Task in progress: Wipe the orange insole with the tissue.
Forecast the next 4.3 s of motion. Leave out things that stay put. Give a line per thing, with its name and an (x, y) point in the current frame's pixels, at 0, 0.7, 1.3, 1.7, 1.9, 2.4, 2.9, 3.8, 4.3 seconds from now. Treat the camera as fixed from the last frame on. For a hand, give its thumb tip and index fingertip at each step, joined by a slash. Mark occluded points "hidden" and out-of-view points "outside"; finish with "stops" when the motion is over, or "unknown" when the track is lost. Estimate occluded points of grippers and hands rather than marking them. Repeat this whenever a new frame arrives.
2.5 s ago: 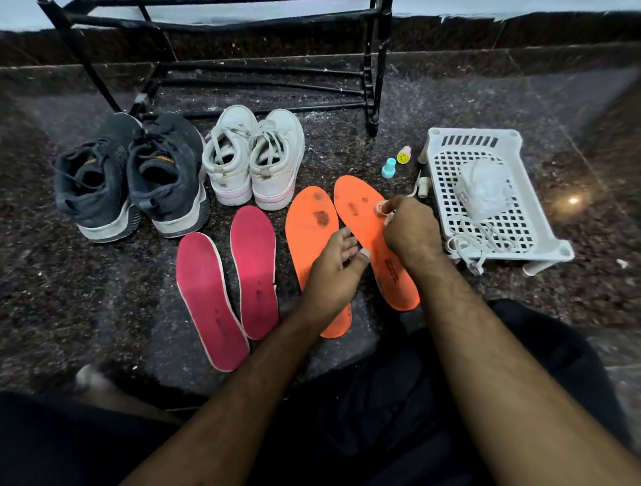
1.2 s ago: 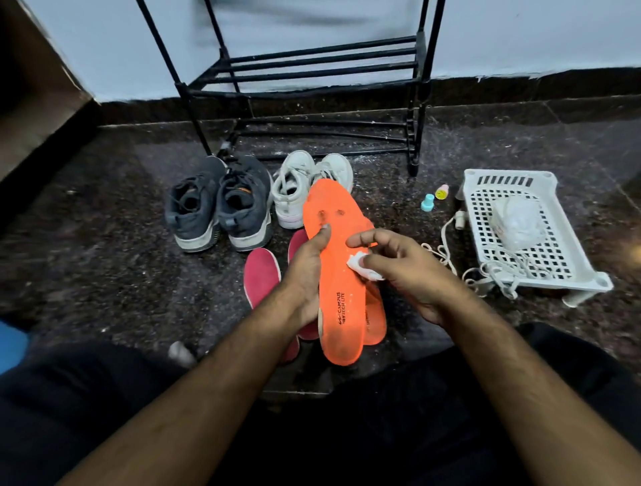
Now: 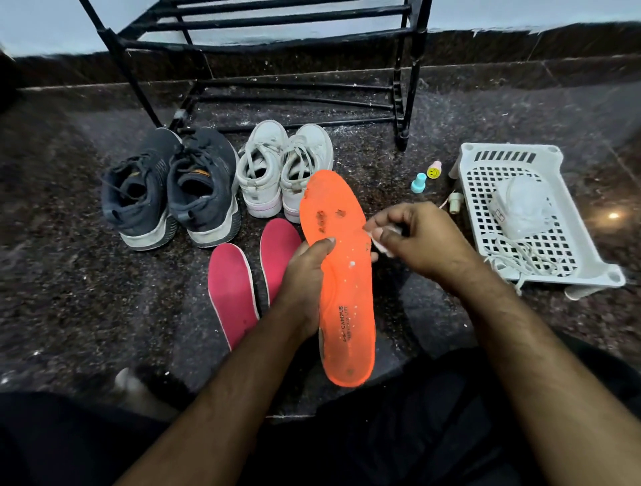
orange insole with small dark marks: (344, 276) (346, 279) (341, 277) (340, 272) (335, 275) (336, 268) (331, 262) (340, 283) (355, 278)
white tissue: (383, 240) (352, 231) (347, 249) (364, 235) (343, 262) (358, 247) (356, 243) (336, 253) (373, 216)
left hand: (336, 244)/(350, 239) (327, 229)/(363, 238) (321, 230)/(367, 236) (314, 221)/(358, 230) (308, 221)/(351, 231) (301, 218)/(340, 229) (293, 215)/(339, 228) (328, 225)/(349, 230) (340, 232)/(369, 233)
right hand: (374, 231)/(366, 231) (354, 236)/(341, 224) (341, 254)/(342, 236) (358, 239)/(363, 222) (344, 268)/(338, 252) (350, 252)/(354, 236) (347, 249)/(352, 233) (333, 259)/(325, 243) (368, 220)/(372, 199)

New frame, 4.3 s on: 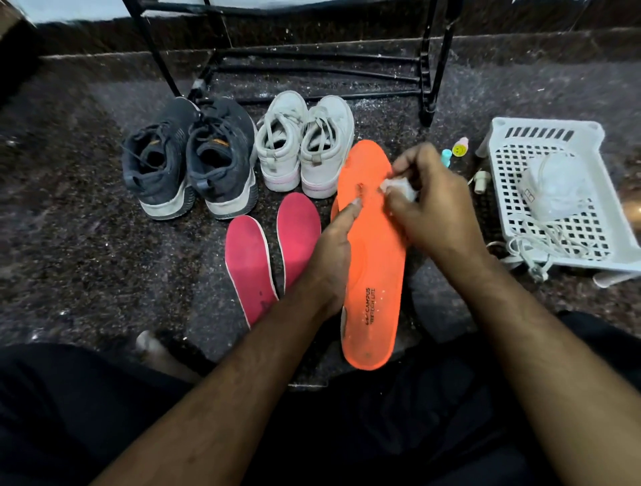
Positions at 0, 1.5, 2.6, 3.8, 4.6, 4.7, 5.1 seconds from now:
orange insole with small dark marks: (375, 253) (369, 259) (356, 246) (344, 237) (355, 200) (359, 201) (359, 192)
white tissue: (398, 187) (387, 192) (380, 202) (367, 228) (389, 203) (399, 195) (376, 210)
left hand: (361, 205)/(391, 206) (361, 213)/(371, 207) (333, 196)/(343, 198) (320, 190)/(329, 193) (359, 206)/(368, 195) (360, 207)/(366, 199) (356, 203)/(370, 199)
right hand: (391, 191)/(397, 169) (389, 192)/(379, 185) (373, 208)/(379, 189) (358, 233)/(372, 212) (379, 205)/(387, 186) (388, 193)/(398, 176) (364, 214)/(371, 196)

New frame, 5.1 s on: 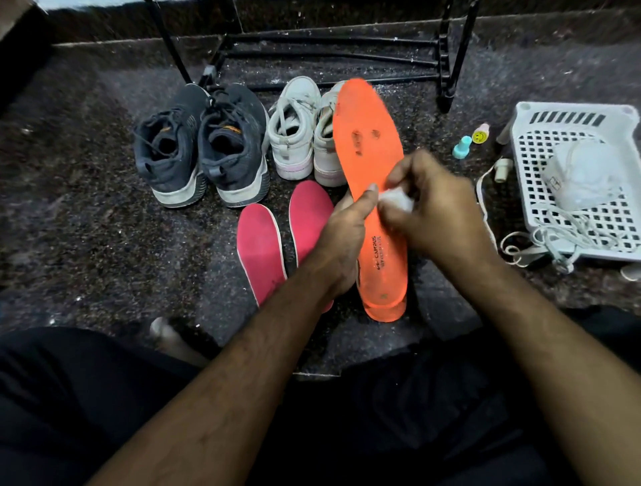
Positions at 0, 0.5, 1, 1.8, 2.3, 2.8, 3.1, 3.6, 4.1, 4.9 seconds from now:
orange insole with small dark marks: (376, 180) (376, 189) (371, 178) (376, 173) (376, 174) (383, 174) (374, 185) (373, 167) (362, 157) (356, 165)
white tissue: (395, 199) (409, 185) (382, 215) (374, 228) (386, 202) (401, 181) (369, 227) (395, 194) (369, 229) (381, 226)
left hand: (373, 192)/(387, 188) (377, 187)/(386, 190) (369, 194)/(376, 182) (369, 188)/(379, 180) (364, 188)/(378, 180) (372, 192)/(389, 186) (362, 194)/(371, 186) (362, 186)/(374, 174) (348, 176)/(362, 165) (338, 172)/(351, 160)
right hand: (381, 203)/(390, 184) (396, 184)/(417, 166) (373, 222)/(381, 202) (364, 233)/(368, 219) (378, 202)/(371, 196) (393, 177)/(397, 171) (366, 229)/(362, 220) (394, 192)/(388, 183) (370, 228)/(360, 217) (380, 229)/(369, 219)

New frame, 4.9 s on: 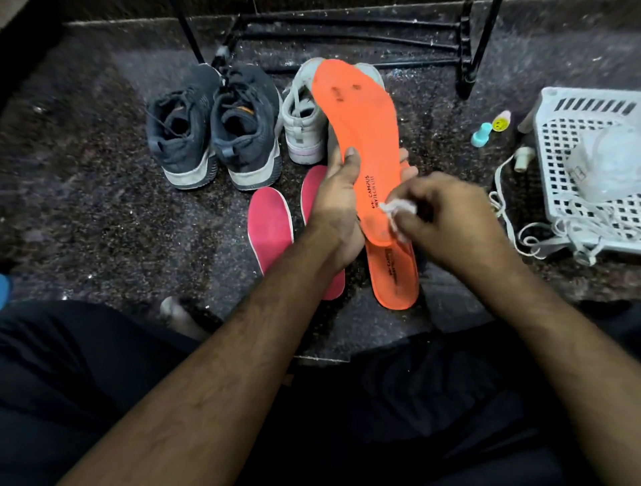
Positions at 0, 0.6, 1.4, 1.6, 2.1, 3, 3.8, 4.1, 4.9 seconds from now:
orange insole with small dark marks: (373, 148) (396, 150) (396, 179) (381, 187) (395, 207) (408, 235) (406, 242) (400, 236) (407, 209)
white tissue: (398, 210) (406, 185) (418, 166) (400, 215) (417, 184) (430, 176) (425, 150) (424, 161) (430, 173)
left hand: (354, 154)/(368, 143) (381, 174)/(395, 162) (393, 172)/(402, 169) (374, 164)/(398, 175) (385, 176)/(399, 184) (404, 187)/(403, 192) (405, 194)/(412, 185) (393, 186)/(401, 181) (399, 182)/(400, 165)
right hand: (396, 214)/(385, 204) (404, 186)/(399, 178) (416, 166)/(413, 155) (400, 216)/(390, 208) (415, 185)/(407, 175) (427, 174)/(424, 168) (423, 144)/(423, 135) (428, 153)/(424, 153) (425, 164)/(424, 167)

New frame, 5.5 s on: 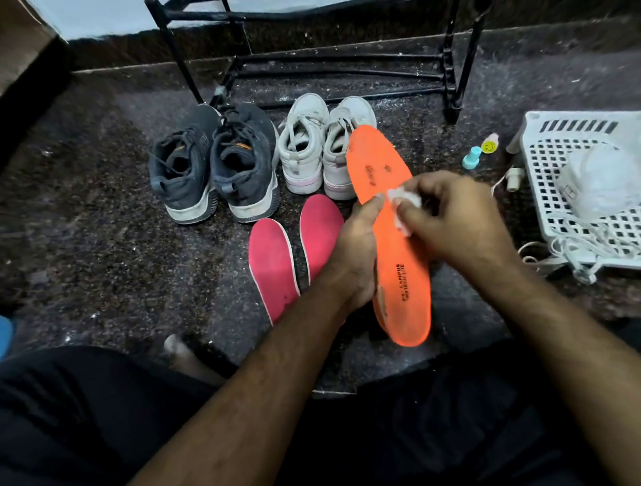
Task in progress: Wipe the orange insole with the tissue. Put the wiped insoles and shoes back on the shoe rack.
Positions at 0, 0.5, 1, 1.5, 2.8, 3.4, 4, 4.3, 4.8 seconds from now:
orange insole with small dark marks: (393, 238) (380, 201) (374, 204) (375, 177) (463, 234) (458, 235) (471, 281) stops
white tissue: (402, 205) (382, 240) (390, 237) (405, 210) (497, 222) (526, 202) (557, 180) (592, 153) (611, 144)
left hand: (382, 202)/(408, 212) (389, 186)/(406, 213) (369, 187)/(415, 203) (359, 188)/(404, 204) (463, 253)/(453, 215) (458, 261)/(443, 230) (540, 193)/(536, 181) (593, 173)/(582, 144) (606, 138)/(601, 140)
right hand: (397, 202)/(394, 197) (377, 236)/(376, 235) (384, 232)/(383, 232) (400, 206)/(400, 201) (465, 224)/(471, 213) (479, 241)/(470, 223) (576, 173)/(581, 155) (608, 153)/(617, 146) (626, 131)/(632, 138)

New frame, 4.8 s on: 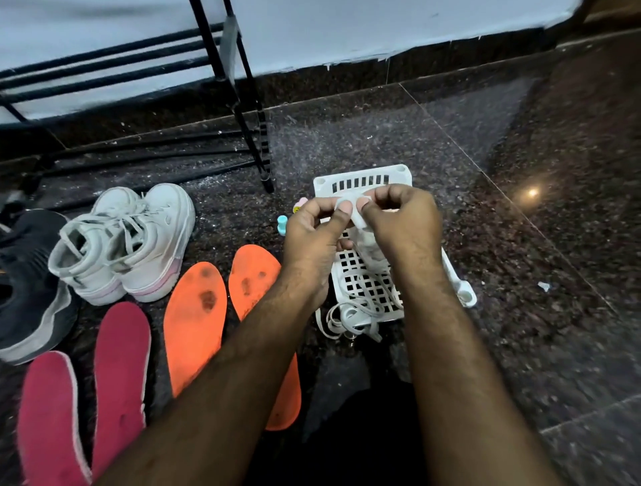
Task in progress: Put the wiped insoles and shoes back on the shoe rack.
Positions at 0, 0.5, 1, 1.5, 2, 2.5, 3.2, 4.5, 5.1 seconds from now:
orange insole with small dark marks: (278, 371) (278, 371) (278, 371) (278, 371) (278, 371) (278, 371) (278, 371) (255, 312) (222, 316)
orange insole with large dark stain: (194, 331) (194, 331) (194, 331) (194, 331) (194, 331) (194, 331) (194, 331) (217, 335) (185, 326)
white tissue: (355, 210) (359, 217) (343, 208) (367, 200) (378, 213) (376, 230) hidden (365, 235) (365, 235)
left hand: (348, 206)/(347, 208) (347, 212)/(338, 214) (355, 200)/(349, 202) (358, 197)/(358, 193) (371, 202)/(373, 194) (369, 215)/(376, 214) (317, 268)/(327, 246) (218, 376)/(163, 333) (170, 373)/(138, 321)
right hand: (361, 197)/(366, 203) (368, 189)/(374, 188) (358, 193)/(359, 197) (370, 196)/(374, 185) (388, 222)/(391, 203) (390, 231)/(389, 224) (332, 252)/(339, 242) (252, 351)/(278, 305) (224, 351)/(257, 288)

